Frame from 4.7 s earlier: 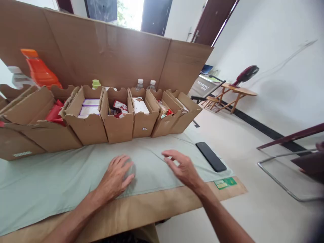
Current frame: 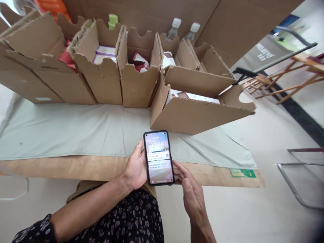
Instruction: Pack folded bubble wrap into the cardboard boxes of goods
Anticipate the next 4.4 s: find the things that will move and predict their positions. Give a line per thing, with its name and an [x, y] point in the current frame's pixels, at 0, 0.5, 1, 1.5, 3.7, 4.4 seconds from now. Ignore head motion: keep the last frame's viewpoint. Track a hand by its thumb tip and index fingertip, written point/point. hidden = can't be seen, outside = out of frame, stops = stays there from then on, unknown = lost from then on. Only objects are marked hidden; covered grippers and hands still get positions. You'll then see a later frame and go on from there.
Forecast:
black smartphone: [159, 158] [176, 163] [231, 143] hidden hidden [223, 131]
long bubble wrap strip: hidden hidden hidden hidden outside [125, 141]
left hand: [141, 139]/[163, 145] [158, 142]/[182, 150] [147, 166]/[154, 158] [146, 168]/[152, 162] outside [106, 149]/[111, 142]
right hand: [182, 176]/[173, 161] [192, 188]/[182, 178] [241, 157]/[235, 156] unknown

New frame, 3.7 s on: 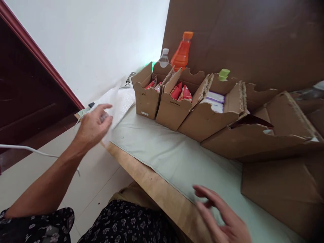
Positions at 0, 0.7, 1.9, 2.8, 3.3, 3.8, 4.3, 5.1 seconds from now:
long bubble wrap strip: [109, 118] [204, 195] [220, 212] [224, 242] [206, 230] [207, 194] [206, 192] [207, 201]
left hand: [112, 118]/[112, 109] [184, 191]/[191, 187] [170, 170]/[168, 164] [213, 153]/[215, 152] outside [184, 202]/[191, 185] [187, 220]/[200, 205] [185, 215]/[195, 209]
right hand: [188, 204]/[188, 182] outside/[261, 229] outside outside outside outside/[232, 224] outside/[203, 226] [209, 232]/[203, 218]

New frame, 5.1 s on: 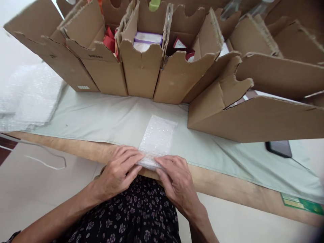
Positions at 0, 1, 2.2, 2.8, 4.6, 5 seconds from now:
cardboard box holding a white carton: [258, 105] [258, 105] [258, 105] [278, 112] [262, 112] [263, 129]
long bubble wrap strip: [156, 143] [158, 140] outside [260, 89] [230, 103] [218, 124]
left hand: [140, 163]/[145, 154] [143, 144]/[144, 134] [222, 142]/[269, 106] [238, 114]/[243, 116] [214, 131]/[208, 97] [209, 162]/[213, 127]
right hand: [159, 165]/[153, 158] [165, 155]/[161, 145] unknown

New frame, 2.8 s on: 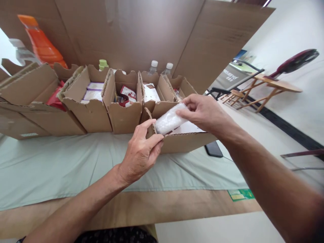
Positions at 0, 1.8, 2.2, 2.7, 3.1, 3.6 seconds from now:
cardboard box holding a white carton: [182, 134] [183, 132] [188, 143] [163, 150] [150, 156] [147, 156]
long bubble wrap strip: [171, 119] [160, 130] [156, 148] [123, 161] [118, 162] [116, 163]
left hand: [159, 140]/[163, 140] [156, 153]/[146, 127] [156, 184]/[150, 152] [129, 186]/[123, 157] [119, 192]/[111, 166] [117, 190]/[113, 168]
right hand: [177, 112]/[180, 110] [214, 146]/[218, 136] [200, 167]/[203, 158] [173, 175]/[178, 166] [209, 161]/[214, 148] [214, 156]/[218, 157]

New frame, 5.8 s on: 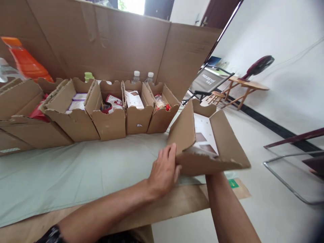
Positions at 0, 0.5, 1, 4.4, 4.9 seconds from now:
cardboard box holding a white carton: [205, 138] [194, 129] [185, 110] hidden hidden
cardboard box holding clear-and-red snack packets: [163, 108] [163, 108] [163, 108] hidden [118, 133]
left hand: [175, 165]/[175, 144] [157, 180]/[161, 168] [162, 183]/[163, 168] outside outside

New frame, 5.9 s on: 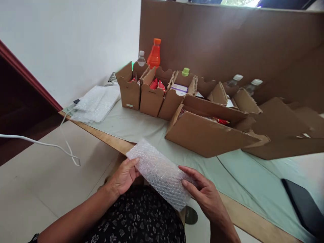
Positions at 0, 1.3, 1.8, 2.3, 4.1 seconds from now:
bubble wrap sheet: [161, 173] [173, 158] [173, 158] [173, 158] hidden
bubble wrap sheet: hidden [98, 100] [100, 100] [144, 118] [172, 154]
left hand: [142, 158]/[143, 157] [99, 110]/[96, 104] [94, 102]/[95, 104] [154, 135]/[153, 137] [166, 149]/[173, 149]

